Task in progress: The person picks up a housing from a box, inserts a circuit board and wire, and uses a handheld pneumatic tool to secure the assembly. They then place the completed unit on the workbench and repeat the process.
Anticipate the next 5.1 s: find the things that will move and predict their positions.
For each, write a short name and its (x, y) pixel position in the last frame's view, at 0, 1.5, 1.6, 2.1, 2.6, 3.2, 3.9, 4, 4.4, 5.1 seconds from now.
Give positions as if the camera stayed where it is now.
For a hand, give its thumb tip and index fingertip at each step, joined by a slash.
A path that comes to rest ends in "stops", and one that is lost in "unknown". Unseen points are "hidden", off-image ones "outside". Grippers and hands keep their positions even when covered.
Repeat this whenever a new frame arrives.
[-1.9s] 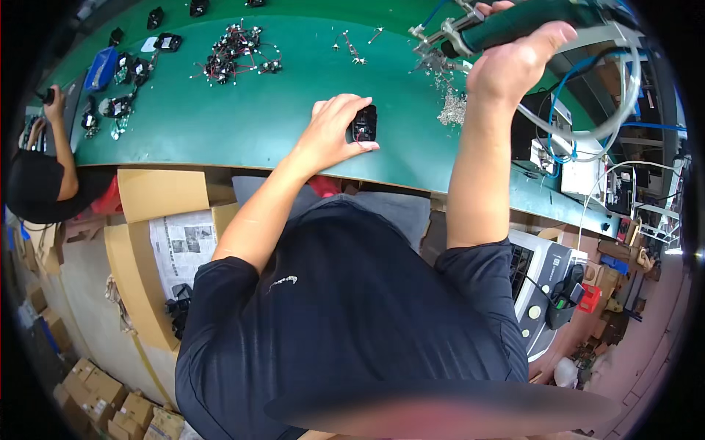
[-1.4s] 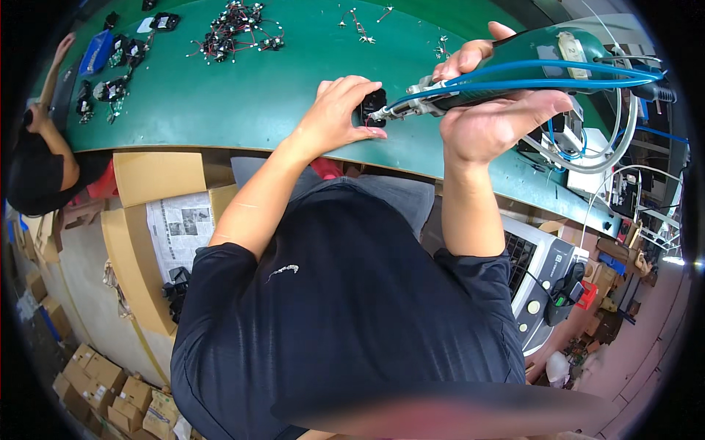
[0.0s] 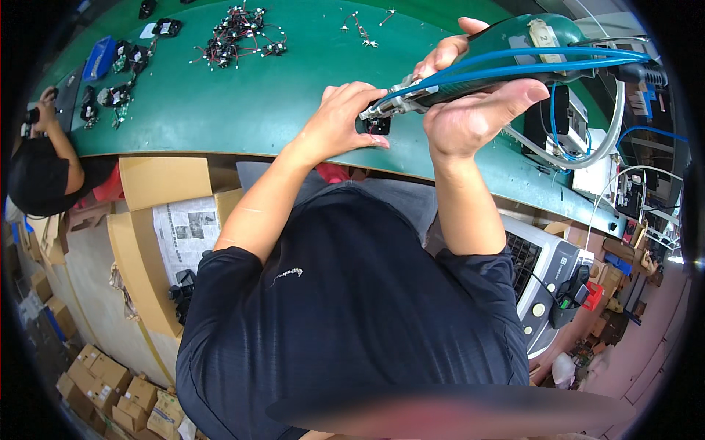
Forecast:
green pneumatic screwdriver: (501, 64) (561, 90) (564, 93) (574, 18) stops
black plastic housing: (376, 118) outside outside outside stops
black plastic housing: hidden hidden hidden hidden hidden (188, 270) (160, 227) (162, 213) (174, 179) (202, 165)
small circuit board with wire: (279, 48) (279, 48) (279, 48) (279, 48) (295, 39) (315, 52) (302, 55) (304, 58) (320, 60) (332, 56)
left hand: (386, 148)/(385, 93) outside outside (198, 154)/(194, 145) (212, 257)/(201, 257) (196, 265)/(179, 270) (169, 216)/(145, 225) (172, 205)/(146, 211) (191, 176)/(154, 171) (226, 167)/(183, 150)
right hand: (558, 114)/(460, 23) (550, 96)/(568, 89) (551, 96)/(568, 87) (308, 66)/(304, 45) (298, 47)/(296, 32) (307, 61)/(308, 46) (296, 62)/(306, 53) (296, 63)/(307, 52) (316, 66)/(320, 55) (320, 65)/(326, 52)

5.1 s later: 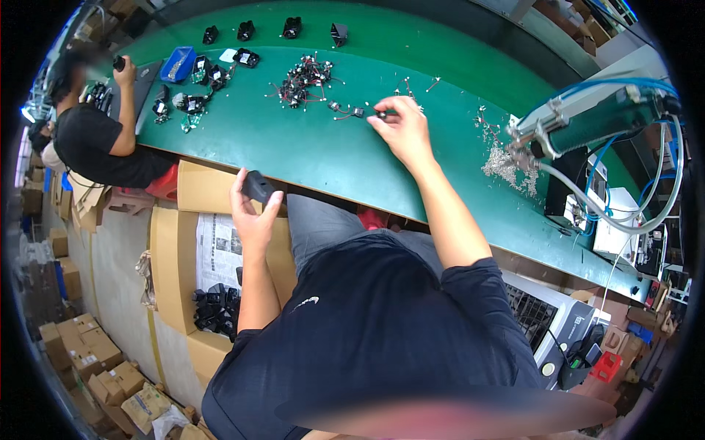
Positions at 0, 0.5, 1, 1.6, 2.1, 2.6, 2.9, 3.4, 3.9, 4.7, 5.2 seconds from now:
green pneumatic screwdriver: (589, 124) (589, 124) (589, 124) (589, 124) (589, 124) (589, 124) (589, 124) (589, 124) (589, 124) (541, 128) (529, 130)
black plastic housing: (259, 187) (389, 159) (414, 161) (412, 166) stops
small circuit board with wire: (382, 114) (437, 189) (420, 171) (413, 170) stops
left hand: (280, 193)/(244, 170) (394, 178)/(398, 130) (410, 183)/(415, 142) (410, 186)/(422, 148) (410, 186)/(421, 148) (410, 187)/(420, 149) (410, 187)/(419, 150) (407, 187)/(421, 149) (408, 187)/(421, 148) (413, 190)/(419, 146) (414, 189)/(420, 148)
right hand: (372, 121)/(378, 110) (432, 197)/(442, 175) (424, 182)/(428, 172) (416, 181)/(420, 174) (415, 180)/(417, 173) (416, 179)/(415, 173) (416, 178)/(413, 172) (414, 179)/(417, 178) (417, 177)/(418, 173) (590, 175)/(518, 77) (570, 159)/(499, 92)

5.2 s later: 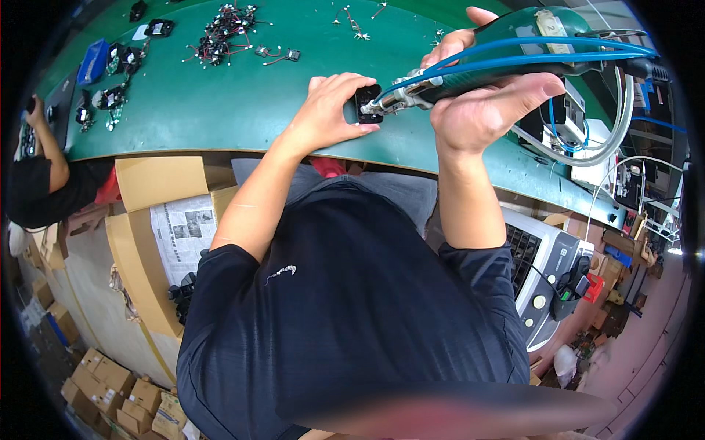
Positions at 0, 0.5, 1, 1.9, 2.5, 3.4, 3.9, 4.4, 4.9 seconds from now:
green pneumatic screwdriver: (507, 57) (492, 49) (488, 48) (604, 58) (616, 85) stops
black plastic housing: (368, 104) (369, 105) (369, 107) (357, 71) outside outside stops
black plastic housing: hidden hidden hidden hidden hidden (218, 245) (217, 256) (238, 149) (368, 110)
small circuit board with wire: (368, 112) (368, 111) (369, 114) (358, 79) hidden hidden hidden hidden hidden
small circuit board with wire: (293, 55) (293, 55) (293, 55) (293, 55) (293, 55) (367, 71) (358, 86) (355, 96) (370, 115)
left hand: (372, 129)/(373, 83) (372, 130)/(374, 83) (373, 131)/(375, 83) (366, 95)/(368, 43) outside (217, 246)/(207, 251) (222, 245)/(208, 247) (202, 147)/(226, 118) (379, 145)/(374, 88)
right hand: (572, 99)/(475, 13) (568, 96)/(457, 11) (555, 104)/(452, 9) unknown

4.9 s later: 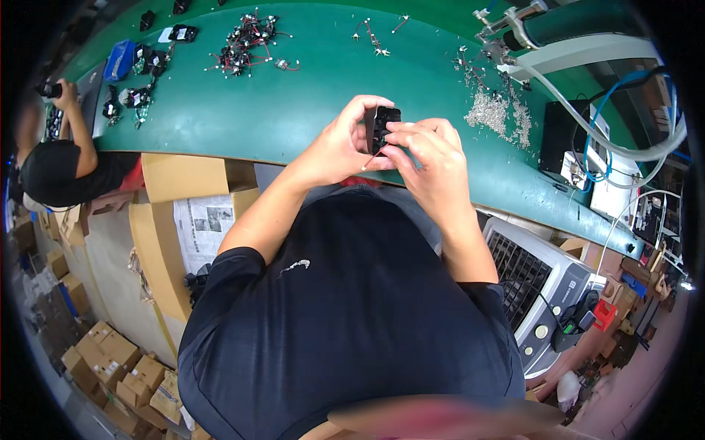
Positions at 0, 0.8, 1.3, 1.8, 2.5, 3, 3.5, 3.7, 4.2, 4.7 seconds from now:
green pneumatic screwdriver: (562, 20) (562, 20) (562, 20) (562, 20) (538, 98) (524, 98) (545, 95) (558, 96) (515, 75) (540, 79)
black plastic housing: (383, 130) (380, 134) (394, 121) stops
small circuit board with wire: (382, 137) (376, 144) (390, 127) stops
left hand: (392, 165)/(391, 107) (389, 167)/(395, 110) (395, 145)/(405, 100) (401, 144)/(403, 95) (404, 151)/(393, 122) (404, 151)/(391, 126) (402, 151)/(399, 117) (403, 152)/(402, 106) stops
right hand: (390, 151)/(395, 139) (383, 152)/(387, 142) (395, 135)/(397, 126) (426, 131)/(422, 116) (596, 179)/(519, 41) (574, 171)/(497, 46) (603, 184)/(516, 39) (642, 178)/(546, 20) (570, 135)/(477, 31) (642, 152)/(540, 12)

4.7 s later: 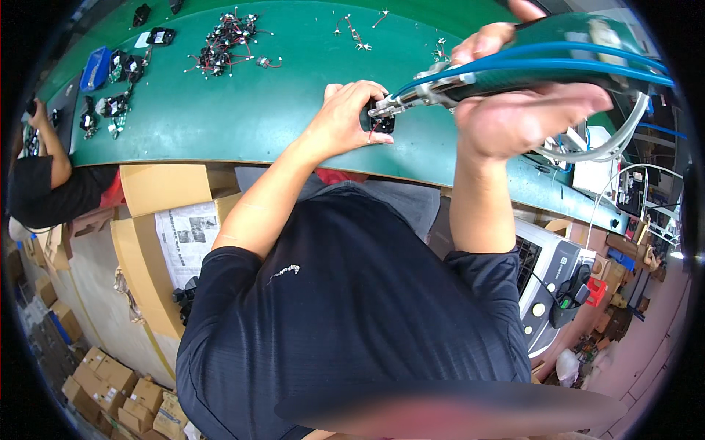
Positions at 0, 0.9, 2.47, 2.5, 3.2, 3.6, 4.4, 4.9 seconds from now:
green pneumatic screwdriver: (529, 62) (491, 62) (572, 59) stops
black plastic housing: (380, 115) (378, 115) outside outside outside outside hidden hidden
black plastic housing: hidden hidden hidden hidden (242, 250) (219, 254) (298, 149) (343, 124)
small circuit board with wire: (262, 62) (262, 62) (285, 53) (285, 57) (329, 87) (328, 97) (337, 141) (349, 134)
left hand: (388, 142)/(383, 99) (389, 143)/(382, 95) (201, 250)/(190, 250) (204, 254)/(192, 255) (250, 247)/(239, 246) (225, 247)/(214, 247) (323, 174)/(294, 116) (348, 151)/(342, 95)
right hand: (625, 121)/(526, 2) (547, 108)/(456, 27) (285, 61)/(276, 51) (291, 60)/(283, 51) (333, 94)/(329, 74) (326, 98)/(322, 83) (341, 146)/(338, 128) (354, 145)/(355, 133)

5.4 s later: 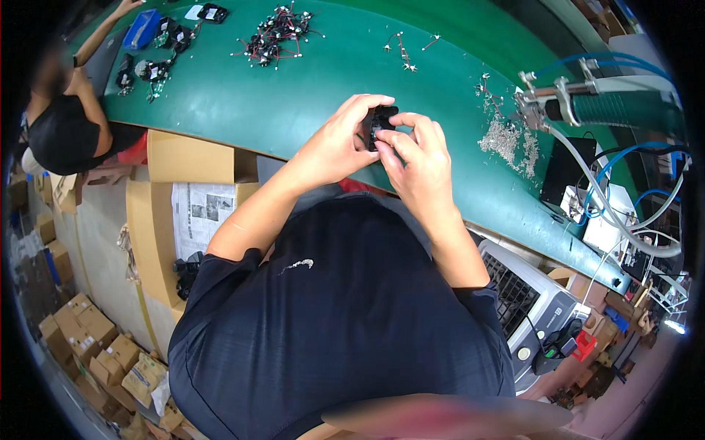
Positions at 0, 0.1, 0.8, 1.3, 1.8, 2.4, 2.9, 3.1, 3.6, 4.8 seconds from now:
green pneumatic screwdriver: (611, 108) (611, 108) (611, 108) (611, 108) (586, 126) (542, 118) (530, 114) (530, 121) (563, 121) (638, 161)
black plastic housing: (380, 126) (382, 124) (397, 122) (403, 124) (404, 129) (402, 129) (402, 129) (403, 128) (404, 128) (384, 86)
small circuit board with wire: (377, 135) (379, 132) (395, 128) (403, 134) (403, 137) (401, 137) (400, 137) (401, 137) (404, 137) hidden
left hand: (375, 149)/(386, 99) (378, 148)/(389, 98) (397, 139)/(410, 96) (404, 152)/(410, 102) (403, 157)/(406, 121) (405, 160)/(409, 124) (405, 159)/(405, 127) (406, 159)/(404, 126) (407, 158)/(408, 110) (391, 104)/(395, 56)
right hand: (384, 147)/(385, 136) (387, 144)/(388, 134) (400, 136)/(404, 128) (602, 236)/(633, 211) (676, 216)/(635, 84) (592, 201)/(538, 65) (582, 187)/(522, 63) (581, 196)/(520, 70) (623, 230)/(566, 55) (670, 229)/(656, 117)

